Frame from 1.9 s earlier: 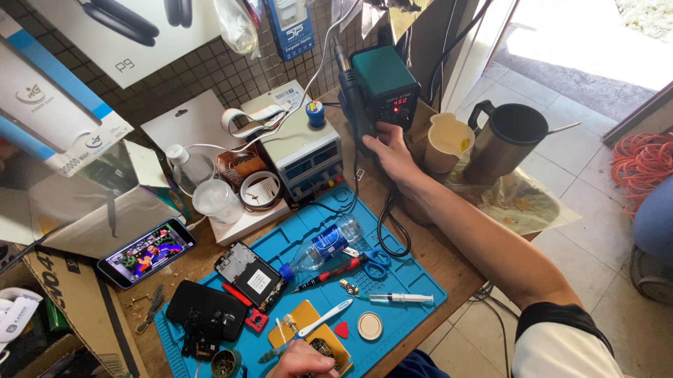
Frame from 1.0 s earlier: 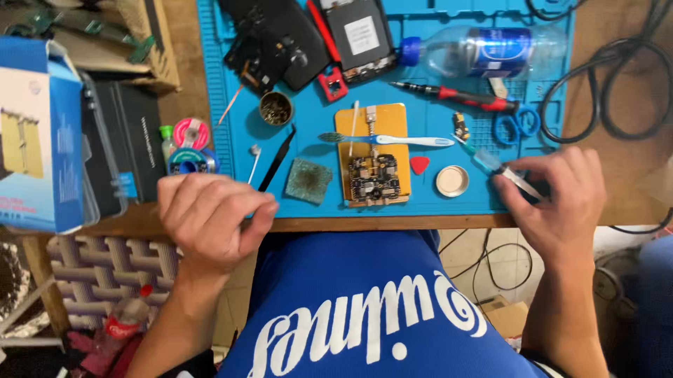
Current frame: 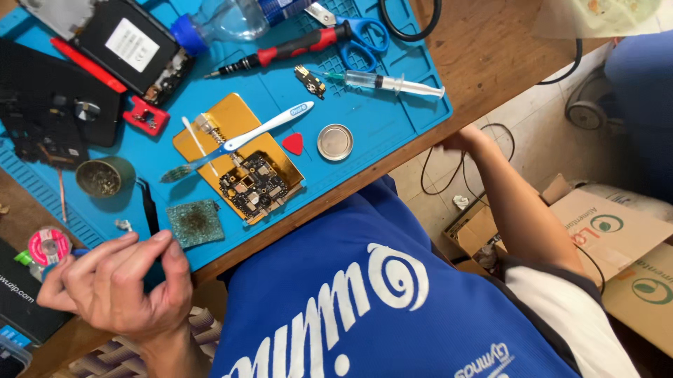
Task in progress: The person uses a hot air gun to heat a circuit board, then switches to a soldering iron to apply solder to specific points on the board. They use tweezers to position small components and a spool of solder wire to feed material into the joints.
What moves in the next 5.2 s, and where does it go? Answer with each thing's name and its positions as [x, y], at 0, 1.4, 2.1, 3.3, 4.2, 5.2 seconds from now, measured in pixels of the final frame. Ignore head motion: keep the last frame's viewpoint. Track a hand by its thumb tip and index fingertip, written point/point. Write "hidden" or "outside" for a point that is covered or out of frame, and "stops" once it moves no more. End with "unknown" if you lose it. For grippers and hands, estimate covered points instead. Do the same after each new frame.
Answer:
soldering iron with teal grip: hidden hidden hidden [556, 122] [323, 152] [332, 131]
left hand: [169, 237]/[169, 239] [170, 228]/[173, 233] [168, 234]/[168, 238] [107, 257]/[116, 257] [127, 225]/[141, 225] [79, 273]/[74, 278]
right hand: [435, 148]/[430, 126] [418, 152]/[419, 151] [425, 153]/[430, 142] [595, 97]/[594, 126] [336, 171]/[341, 136] [332, 157]/[351, 120]

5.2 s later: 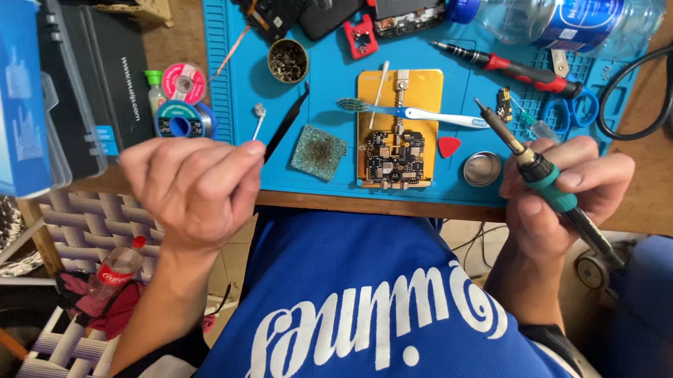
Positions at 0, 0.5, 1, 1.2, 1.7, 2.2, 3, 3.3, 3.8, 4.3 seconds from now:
soldering iron with teal grip: [547, 181] [552, 190] [548, 180] [548, 179] [488, 175] [446, 206] [446, 197] [442, 203] [446, 203] [504, 182]
blue solder wire spool: [181, 122] [181, 122] [181, 122] [202, 121] [355, 221] [355, 225] [358, 216] [341, 225] [330, 225] [304, 207]
left hand: [258, 146]/[254, 147] [220, 109]/[215, 98] [175, 161]/[160, 84] [187, 140]/[206, 82] [363, 226]/[346, 223] [372, 246]/[346, 238] [365, 236]/[356, 230] [370, 221]/[377, 211] [367, 217]/[366, 217] [336, 180]/[335, 186]
right hand: [532, 201]/[571, 184] [588, 200]/[577, 184] [567, 193]/[577, 172] [579, 193]/[578, 172] [432, 216]/[475, 208] [388, 241]/[433, 232] [389, 229]/[438, 229] [385, 235]/[435, 237] [388, 233]/[441, 233] [544, 256]/[509, 196]

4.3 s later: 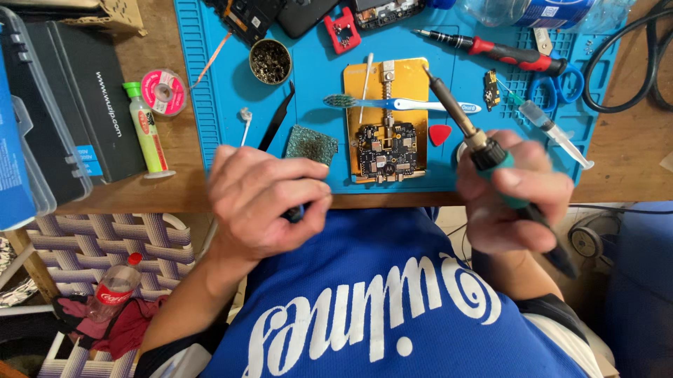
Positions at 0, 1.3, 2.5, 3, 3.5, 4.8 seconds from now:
soldering iron with teal grip: [494, 166] [495, 145] [509, 144] [515, 134] stops
blue solder wire spool: [296, 210] [292, 175] stops
black curved tweezers: [277, 120] hidden outside [316, 145] [338, 168] [335, 161]
left hand: [325, 180]/[325, 187] [235, 60]/[217, 56] outside [317, 141]/[320, 146] [336, 160]/[345, 167] [330, 168]/[337, 160]
right hand: [541, 236]/[500, 180] [517, 193]/[501, 157] [535, 194]/[513, 157] [534, 183]/[524, 150] [537, 181]/[530, 148] [533, 184]/[529, 148]

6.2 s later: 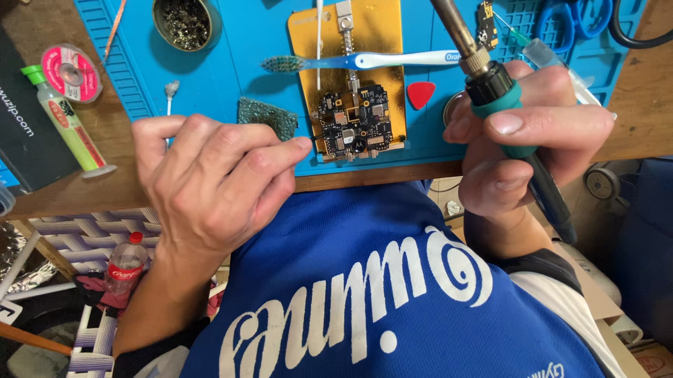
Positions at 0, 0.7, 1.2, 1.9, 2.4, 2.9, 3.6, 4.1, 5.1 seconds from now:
soldering iron with teal grip: [496, 101] [489, 102] [489, 103] [484, 106] [480, 103] [481, 102] [477, 101] [478, 100] [469, 97]
black curved tweezers: [313, 141] hidden hidden [309, 136] [314, 144] [297, 133] [310, 138] [314, 139] [187, 100]
left hand: [296, 140]/[299, 143] [272, 128]/[297, 145] [273, 126]/[296, 148] [287, 121]/[297, 140] [294, 130]/[297, 144] [277, 125]/[282, 132] [294, 133]/[297, 135] [300, 141]/[300, 137] [174, 124]/[178, 121]
right hand: [507, 166]/[508, 121] [505, 168]/[501, 122] [505, 170]/[496, 124] [503, 170]/[494, 122] [501, 167]/[494, 121] [502, 168]/[494, 120] [497, 167]/[491, 122] [498, 166]/[487, 121] [490, 163]/[482, 115]

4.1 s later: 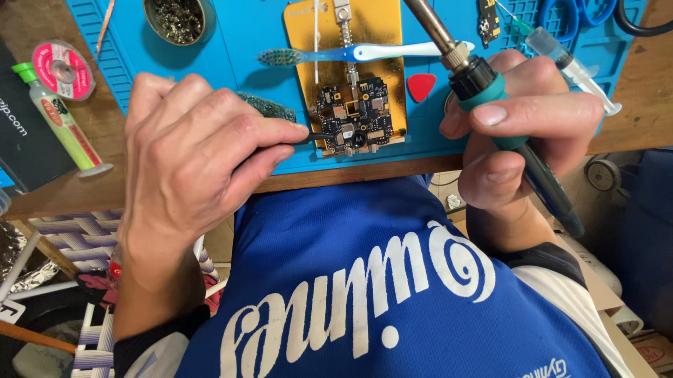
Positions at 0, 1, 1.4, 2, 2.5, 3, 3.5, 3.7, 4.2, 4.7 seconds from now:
soldering iron with teal grip: [482, 92] [472, 89] [467, 96] [388, 152] [413, 154] [476, 168] [455, 173] stops
blue solder wire spool: [250, 165] [250, 165] [251, 166] [289, 210] [282, 207] [261, 201] [264, 200] [266, 200] [270, 200] [275, 197]
black curved tweezers: [313, 135] [192, 93] stops
left hand: [299, 138]/[299, 133] [171, 123]/[175, 119] [267, 178]/[244, 134] [305, 211]/[283, 203] [298, 184]/[284, 195] [283, 181]/[258, 185] [291, 180]/[265, 184] [291, 177]/[266, 184] [293, 173]/[273, 182] [296, 172]/[279, 178]
right hand: [503, 160]/[491, 114] [495, 157]/[485, 107] [505, 158]/[490, 106] [349, 211]/[379, 195] [435, 223]/[413, 184] [525, 184]/[524, 155] [500, 188]/[502, 161] [499, 187]/[502, 160] stops

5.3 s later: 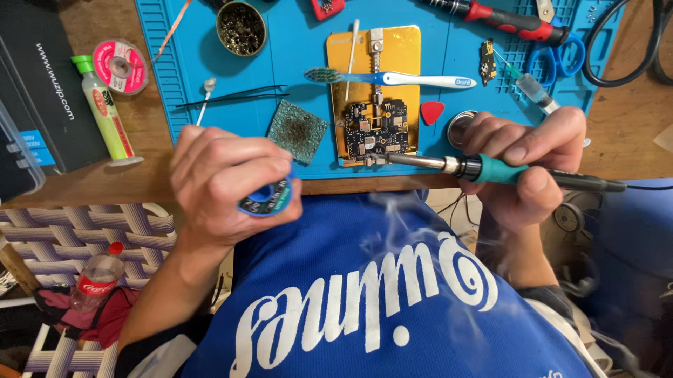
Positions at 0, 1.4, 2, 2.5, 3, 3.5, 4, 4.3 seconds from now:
soldering iron with teal grip: [488, 169] [457, 152] [453, 151] [451, 152] [452, 154] [471, 146] [484, 157] [481, 160]
blue solder wire spool: [265, 193] [254, 178] [257, 172] [258, 171] [259, 171] [258, 174] [314, 179] [316, 176]
left hand: [300, 169]/[285, 162] [280, 153]/[270, 141] [281, 146]/[272, 135] [282, 145]/[272, 134] [281, 145]/[273, 134] [284, 152]/[274, 136] [352, 179]/[326, 153] [355, 177]/[330, 150]
right hand: [529, 174]/[520, 155] [493, 167]/[492, 145] [485, 165]/[489, 142] [486, 167]/[488, 147] [489, 165]/[489, 147] [508, 164]/[509, 138] [533, 171]/[522, 148] [531, 175]/[521, 149]

